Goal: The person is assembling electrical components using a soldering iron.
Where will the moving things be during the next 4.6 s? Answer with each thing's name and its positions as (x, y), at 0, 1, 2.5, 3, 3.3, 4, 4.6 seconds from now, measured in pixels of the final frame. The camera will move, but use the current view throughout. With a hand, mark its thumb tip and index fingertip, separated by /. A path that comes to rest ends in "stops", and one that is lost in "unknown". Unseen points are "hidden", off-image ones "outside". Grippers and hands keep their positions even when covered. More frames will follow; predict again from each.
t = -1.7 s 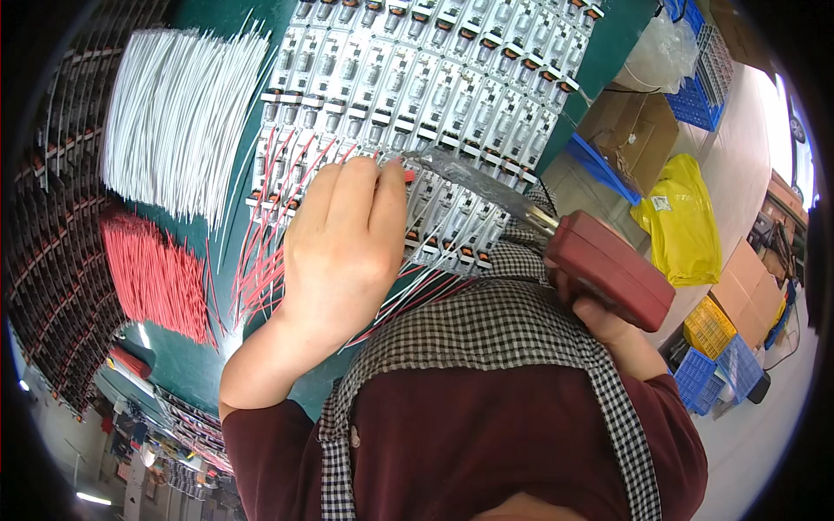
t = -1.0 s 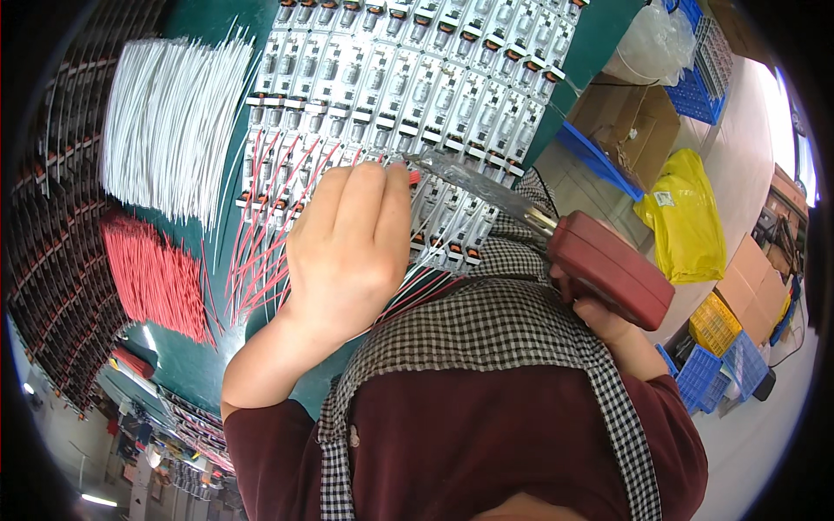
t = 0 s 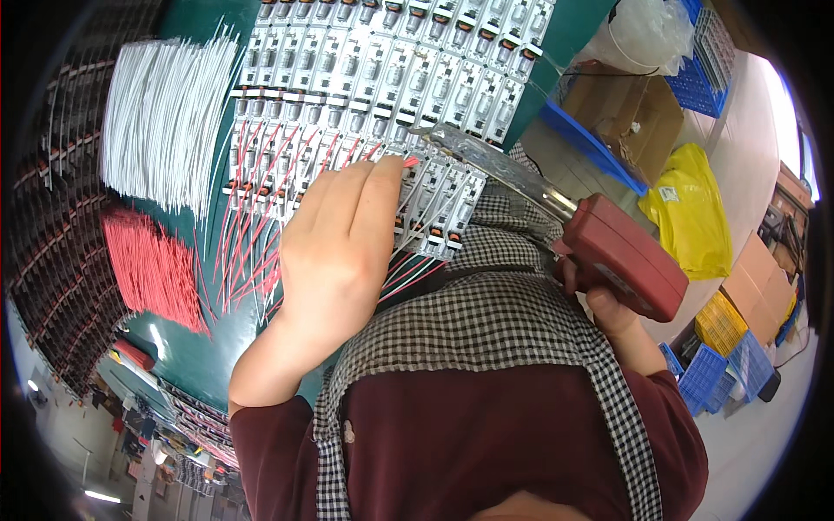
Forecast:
red soldering gun: (601, 237) (596, 244) (608, 249) (595, 252) (603, 255) (607, 259) (614, 256)
small bunch of red wires: (410, 162) (407, 163) (438, 170) (436, 166) (436, 167) (456, 170) (451, 166)
left hand: (377, 205)/(395, 160) (386, 193)/(389, 168) (413, 194)/(424, 165) (413, 201)/(426, 168) (409, 201)/(425, 168) (432, 202)/(447, 174) (430, 200)/(441, 172)
right hand: (577, 299)/(575, 212) (555, 304)/(560, 240) (584, 309)/(589, 229) (568, 300)/(571, 238) (575, 309)/(579, 242) (583, 309)/(585, 245) (581, 311)/(588, 244)

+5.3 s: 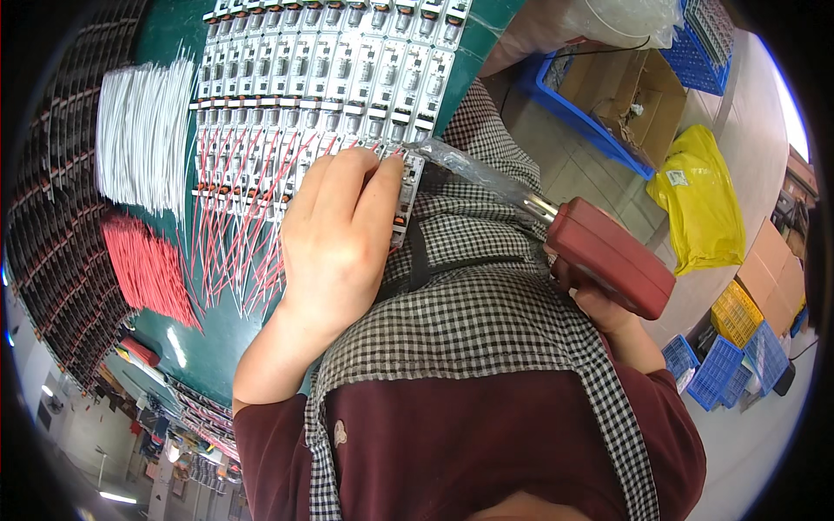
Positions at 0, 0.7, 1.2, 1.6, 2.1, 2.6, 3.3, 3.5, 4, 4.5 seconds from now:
red soldering gun: (585, 238) (602, 238) (595, 237) (614, 229) (636, 229) (644, 220) (638, 192) (640, 188) (635, 197) (627, 197)
left hand: (375, 187)/(395, 158) (397, 191)/(408, 163) (401, 187)/(410, 161) (397, 194)/(407, 163) (386, 253)/(354, 158) (370, 297)/(364, 232) (194, 83)/(183, 65) (186, 85)/(178, 72) (171, 87)/(174, 86) (152, 86)/(161, 79)
right hand: (557, 300)/(562, 229) (586, 298)/(580, 222) (575, 293)/(571, 220) (600, 295)/(583, 217) (623, 293)/(607, 206) (628, 287)/(617, 212) (623, 260)/(616, 172) (627, 262)/(617, 169) (620, 261)/(616, 177) (616, 264)/(610, 183)

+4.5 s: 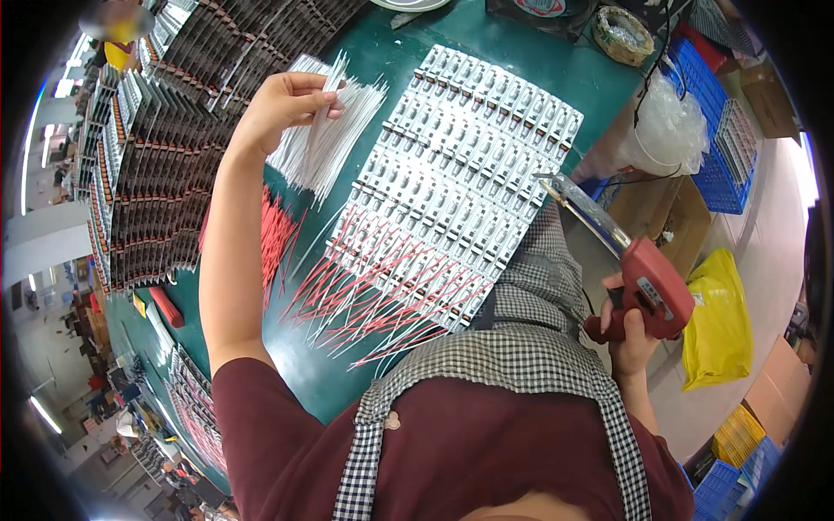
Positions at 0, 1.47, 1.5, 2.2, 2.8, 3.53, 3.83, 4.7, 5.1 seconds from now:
red soldering gun: (644, 270) (567, 224) (556, 229) (613, 162) (518, 160) (505, 166) (504, 175) (526, 182) (520, 188)
small bunch of white wires: (321, 120) (486, 271) (481, 273) (314, 178) (288, 218) (290, 228) (292, 226) (297, 218) (300, 224)
left hand: (335, 92)/(338, 91) (506, 263)/(525, 253) (507, 264)/(525, 255) (329, 145)/(335, 138) (366, 170)/(374, 154) (365, 181)/(373, 157) unknown
right hand: (635, 312)/(633, 264) (574, 254)/(591, 190) (562, 263)/(576, 197) (581, 222)/(595, 164) (516, 226)/(509, 168) (498, 236)/(494, 186) (498, 243)/(495, 179) (513, 249)/(506, 203) (506, 252)/(506, 201)

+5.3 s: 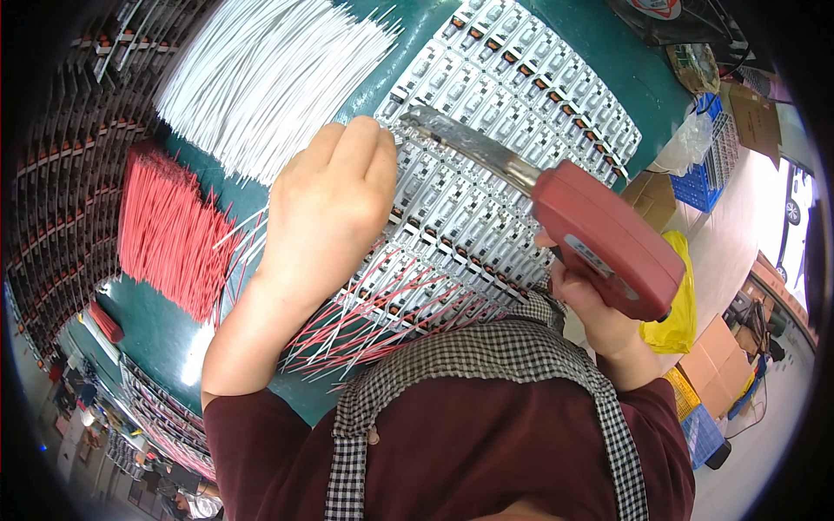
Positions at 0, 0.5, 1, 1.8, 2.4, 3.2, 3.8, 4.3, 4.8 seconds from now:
red soldering gun: (579, 215) (585, 228) (579, 226) (591, 240) (587, 246) (592, 260) (597, 272) (594, 273) (601, 283)
small bunch of white wires: (253, 233) (262, 221) (267, 221) (267, 214) (281, 228) (284, 233) (298, 236) (299, 236) (308, 247)
left hand: (372, 172)/(376, 151) (381, 179)/(395, 145) (385, 183)/(398, 146) (385, 185)/(399, 152) (401, 195)/(415, 163) (403, 198)/(417, 160) (410, 203)/(431, 165) (415, 202)/(433, 167) (430, 208)/(450, 180)
right hand: (543, 292)/(554, 220) (555, 299)/(557, 233) (562, 294)/(558, 235) (551, 311)/(565, 236) (557, 312)/(567, 242) (559, 323)/(574, 244) (558, 329)/(565, 269) (553, 330)/(561, 275) (571, 334)/(566, 288)

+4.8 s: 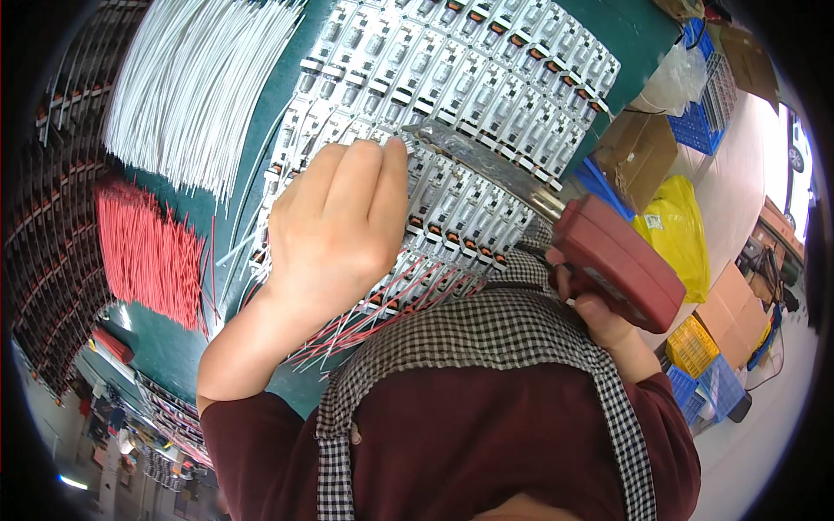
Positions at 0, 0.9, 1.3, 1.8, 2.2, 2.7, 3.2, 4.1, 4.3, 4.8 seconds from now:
red soldering gun: (594, 240) (594, 245) (580, 245) (589, 250) (586, 253) (589, 262) (602, 266) (607, 274) (602, 273) (596, 275)
small bunch of white wires: (253, 245) (263, 247) (274, 253) hidden hidden hidden hidden hidden hidden hidden
left hand: (377, 180)/(390, 146) (385, 185)/(396, 154) (393, 183)/(405, 153) (404, 193)/(418, 160) (403, 196)/(416, 161) (416, 204)/(437, 168) (417, 200)/(431, 167) (415, 199)/(434, 166) (439, 208)/(457, 181) (436, 201)/(454, 177)
right hand: (564, 300)/(556, 247) (563, 307)/(563, 239) (542, 302)/(553, 244) (552, 308)/(555, 259) (552, 311)/(556, 262) (556, 315)/(560, 267) (562, 318)/(568, 268) (562, 327)/(575, 263) (570, 326)/(573, 267) (560, 323)/(569, 276)

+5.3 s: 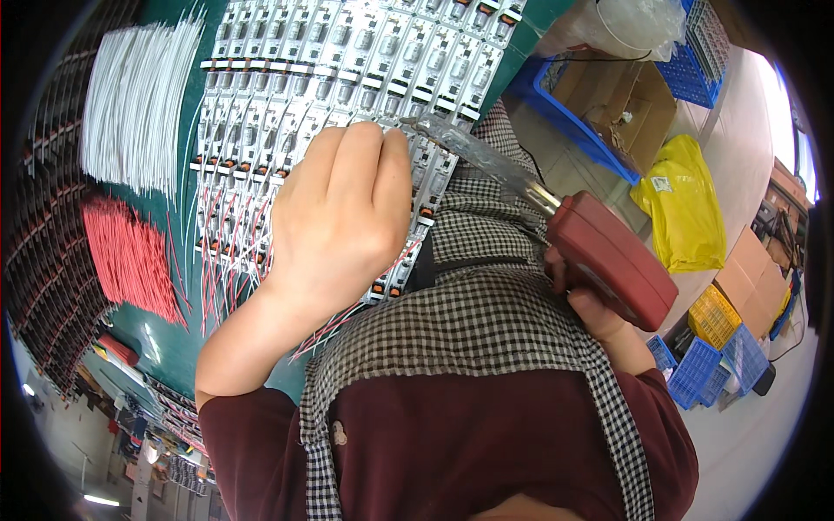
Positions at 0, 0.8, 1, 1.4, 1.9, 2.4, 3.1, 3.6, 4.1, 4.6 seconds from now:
red soldering gun: (586, 237) (597, 243) (595, 242) (596, 243) (618, 240) (607, 230) (568, 208) (629, 197) (641, 208) (644, 210)
left hand: (380, 163)/(388, 139) (395, 173)/(406, 142) (403, 170)/(413, 146) (397, 171)/(404, 151) (365, 206)/(368, 159) (281, 167)/(283, 116) (335, 164)/(342, 117) (225, 176)/(217, 162) (166, 83)/(155, 75) (164, 49)/(163, 47)
right hand: (545, 298)/(550, 243) (568, 304)/(566, 239) (562, 300)/(566, 238) (559, 301)/(560, 246) (595, 306)/(583, 209) (582, 302)/(574, 195) (529, 277)/(532, 219) (612, 272)/(598, 184) (623, 269)/(619, 198) (624, 270)/(613, 193)

